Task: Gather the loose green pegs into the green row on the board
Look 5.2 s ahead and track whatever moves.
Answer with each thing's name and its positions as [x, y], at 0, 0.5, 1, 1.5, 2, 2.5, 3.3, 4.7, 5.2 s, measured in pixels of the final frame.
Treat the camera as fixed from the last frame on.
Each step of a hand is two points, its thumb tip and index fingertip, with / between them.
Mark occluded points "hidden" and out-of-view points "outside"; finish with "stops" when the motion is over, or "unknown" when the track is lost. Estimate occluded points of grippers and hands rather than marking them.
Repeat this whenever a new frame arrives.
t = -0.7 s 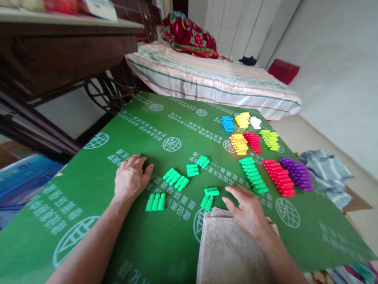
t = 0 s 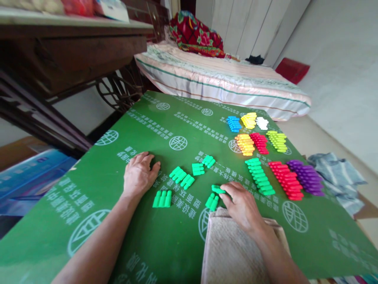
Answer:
green two-peg block: [218, 189] [226, 187] [227, 188] [226, 186] [260, 167] [259, 166] [227, 183] stops
short green two-peg block: [209, 162] [209, 162] [209, 162] [209, 162] [209, 162] [209, 162] [209, 162] [258, 153] [258, 157]
right hand: [223, 193]/[218, 192] [231, 191]/[226, 190] [232, 193]/[226, 190] [227, 190]/[225, 183] [258, 170]/[264, 155] [256, 169]/[263, 154] [228, 189]/[223, 178] [256, 157]/[256, 152] [256, 160]/[257, 154]

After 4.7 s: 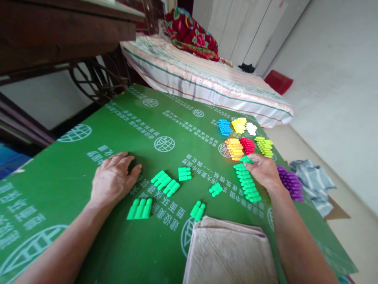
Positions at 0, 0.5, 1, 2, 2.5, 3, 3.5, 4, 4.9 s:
short green three-peg block: [185, 174] [185, 174] [185, 174] [185, 174] [185, 174] [190, 180] [211, 184] [251, 176] [249, 175]
right hand: [245, 164]/[245, 159] [245, 166]/[246, 160] [245, 168]/[246, 163] [250, 168]/[250, 163] [200, 183]/[195, 176] [194, 189]/[189, 184] [212, 190]/[212, 180] [248, 179]/[260, 168] [246, 177]/[257, 167]

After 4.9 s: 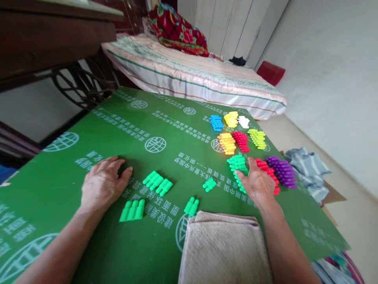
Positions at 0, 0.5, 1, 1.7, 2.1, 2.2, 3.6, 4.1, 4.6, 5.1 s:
green two-peg block: [209, 185] [209, 185] [209, 186] [240, 182] [246, 185] [224, 194] [207, 188] stops
long green three-peg block: [153, 181] [153, 181] [153, 181] [153, 181] [153, 181] [153, 181] [226, 183] [246, 182] [246, 182] hidden
right hand: [239, 171]/[249, 160] [253, 168]/[256, 167] [212, 193]/[206, 183] [236, 187]/[241, 171] [243, 190]/[247, 177] [224, 199]/[223, 184] [225, 191]/[227, 176] [247, 187]/[253, 172] [246, 186]/[253, 172] [236, 191]/[236, 182]

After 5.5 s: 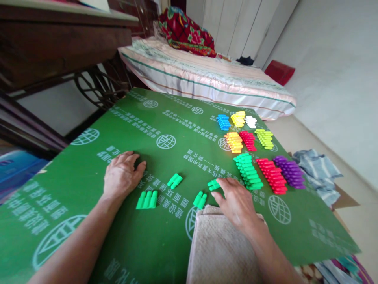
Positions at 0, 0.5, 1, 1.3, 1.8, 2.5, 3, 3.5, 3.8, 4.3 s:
green two-peg block: [214, 185] [219, 180] [249, 160] [249, 161] hidden hidden hidden hidden hidden hidden
green two-peg block: [200, 200] [200, 200] [200, 200] [200, 200] [200, 200] [198, 200] [203, 192] [210, 191] [253, 175] [253, 171]
right hand: [216, 192]/[215, 185] [221, 185]/[220, 176] [248, 166]/[251, 155] [247, 165]/[251, 155] [258, 158]/[262, 155] [198, 204]/[197, 199] [211, 198]/[202, 192] [212, 195]/[208, 185] [250, 177]/[256, 161] [251, 173]/[259, 156]

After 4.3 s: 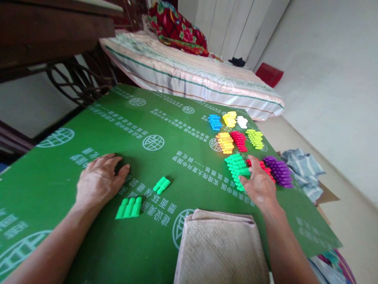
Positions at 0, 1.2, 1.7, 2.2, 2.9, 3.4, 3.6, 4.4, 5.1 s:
green two-peg block: [162, 185] [163, 186] [217, 184] [248, 181] [248, 180] hidden hidden hidden hidden
wide green peg block: [129, 207] [129, 207] [129, 207] [129, 207] [129, 207] [129, 207] [129, 207] [194, 190] [239, 170]
right hand: [242, 174]/[250, 157] [162, 195]/[165, 185] [215, 191]/[220, 173] [247, 183]/[258, 168] [245, 181]/[256, 167] [204, 201]/[204, 191] [143, 232]/[149, 210] [198, 198]/[191, 187] [233, 175]/[234, 167]

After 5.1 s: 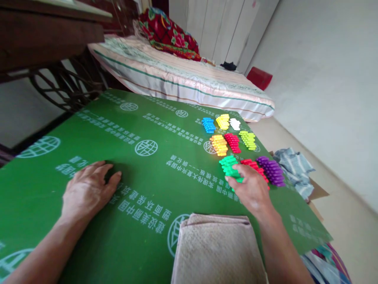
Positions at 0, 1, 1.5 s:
right hand: [228, 178]/[229, 170] [237, 170]/[238, 164] [240, 169]/[240, 166]

